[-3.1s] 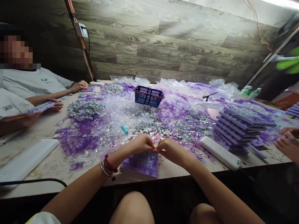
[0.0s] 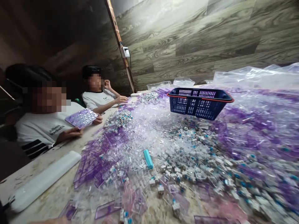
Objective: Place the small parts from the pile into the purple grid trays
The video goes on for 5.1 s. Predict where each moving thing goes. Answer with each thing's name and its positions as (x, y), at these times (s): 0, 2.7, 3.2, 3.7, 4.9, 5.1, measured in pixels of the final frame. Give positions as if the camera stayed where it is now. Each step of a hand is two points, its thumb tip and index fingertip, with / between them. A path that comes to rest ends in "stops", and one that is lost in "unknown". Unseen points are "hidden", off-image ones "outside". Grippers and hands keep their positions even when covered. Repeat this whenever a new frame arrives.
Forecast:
purple grid tray: hidden hidden hidden hidden (214, 150) outside

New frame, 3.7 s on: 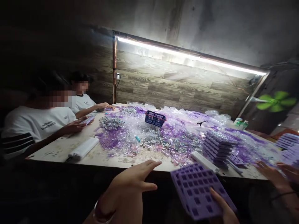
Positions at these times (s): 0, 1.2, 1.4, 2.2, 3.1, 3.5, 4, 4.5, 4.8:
purple grid tray: (202, 190) (160, 130) (156, 141) (158, 162) (159, 158) stops
small white and blue switch: hidden hidden hidden hidden hidden (162, 145) (165, 143) (161, 151) (161, 152)
left hand: (155, 185)/(160, 164) (149, 142)/(148, 139) (158, 143)/(157, 135) (165, 173)/(168, 162) (162, 161)/(165, 162) (155, 145)/(159, 146) (160, 160)/(161, 163) (159, 160)/(161, 163) (161, 164)/(163, 168)
right hand: (206, 179)/(204, 177) (164, 131)/(164, 131) unknown

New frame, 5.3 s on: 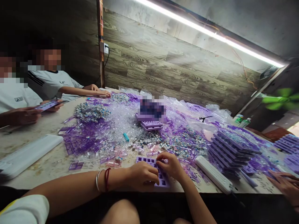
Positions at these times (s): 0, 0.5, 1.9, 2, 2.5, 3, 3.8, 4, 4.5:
small white and blue switch: hidden hidden hidden hidden hidden (167, 152) (161, 158) stops
right hand: (158, 161)/(157, 162) (158, 161)/(157, 163) (161, 155)/(159, 153) (167, 150)/(163, 146) (171, 151)/(165, 149) (168, 153)/(165, 151) (162, 161)/(159, 158) stops

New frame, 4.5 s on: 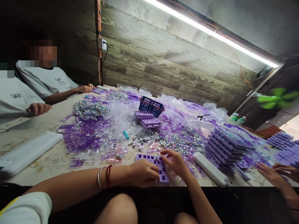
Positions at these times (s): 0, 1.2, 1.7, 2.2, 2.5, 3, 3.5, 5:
left hand: (153, 180)/(156, 184) (153, 181)/(153, 185) (152, 183)/(155, 187) (153, 185)/(157, 190) (152, 185)/(156, 190) (150, 183)/(154, 188) stops
right hand: (162, 156)/(160, 155) (158, 158)/(155, 158) (157, 157)/(156, 160) (157, 158)/(156, 161) (157, 158)/(155, 161) (156, 146)/(153, 146) (156, 143)/(152, 141) (155, 157)/(151, 157)

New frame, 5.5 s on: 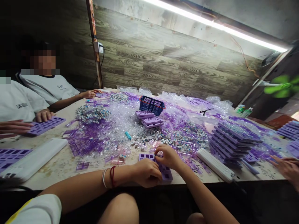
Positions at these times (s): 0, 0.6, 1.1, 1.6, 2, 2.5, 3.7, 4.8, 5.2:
small white and blue switch: hidden hidden hidden hidden (156, 149) (156, 155) (155, 156) hidden hidden
right hand: (158, 156)/(155, 156) (157, 144)/(152, 141) (161, 141)/(156, 133) (161, 139)/(158, 136) (158, 150)/(154, 149) (158, 155)/(154, 154) (159, 155)/(155, 160) (154, 146)/(152, 146) (157, 158)/(157, 158)

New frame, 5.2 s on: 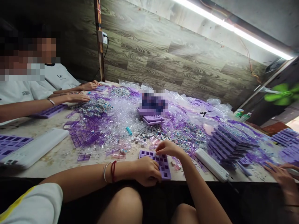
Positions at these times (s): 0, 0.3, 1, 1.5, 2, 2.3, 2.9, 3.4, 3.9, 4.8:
purple grid tray: (155, 166) (155, 170) (154, 171) (156, 170) (154, 168) (153, 170) (152, 174) (147, 179) (146, 181) (153, 162)
left hand: (154, 180)/(158, 185) (152, 188)/(155, 193) (157, 159)/(155, 157) (158, 158)/(157, 154) (158, 156)/(156, 154) (159, 158)/(157, 155) (159, 159)/(155, 160) (158, 163)/(148, 165) (158, 164)/(148, 166) (141, 139)/(146, 141)
right hand: (157, 154)/(156, 155) (158, 159)/(158, 159) (158, 157)/(159, 160) (158, 155)/(159, 158) (156, 153)/(157, 157) (157, 156)/(157, 159) (156, 159)/(158, 160) (153, 161)/(152, 166) (154, 163)/(152, 168) (153, 142)/(148, 139)

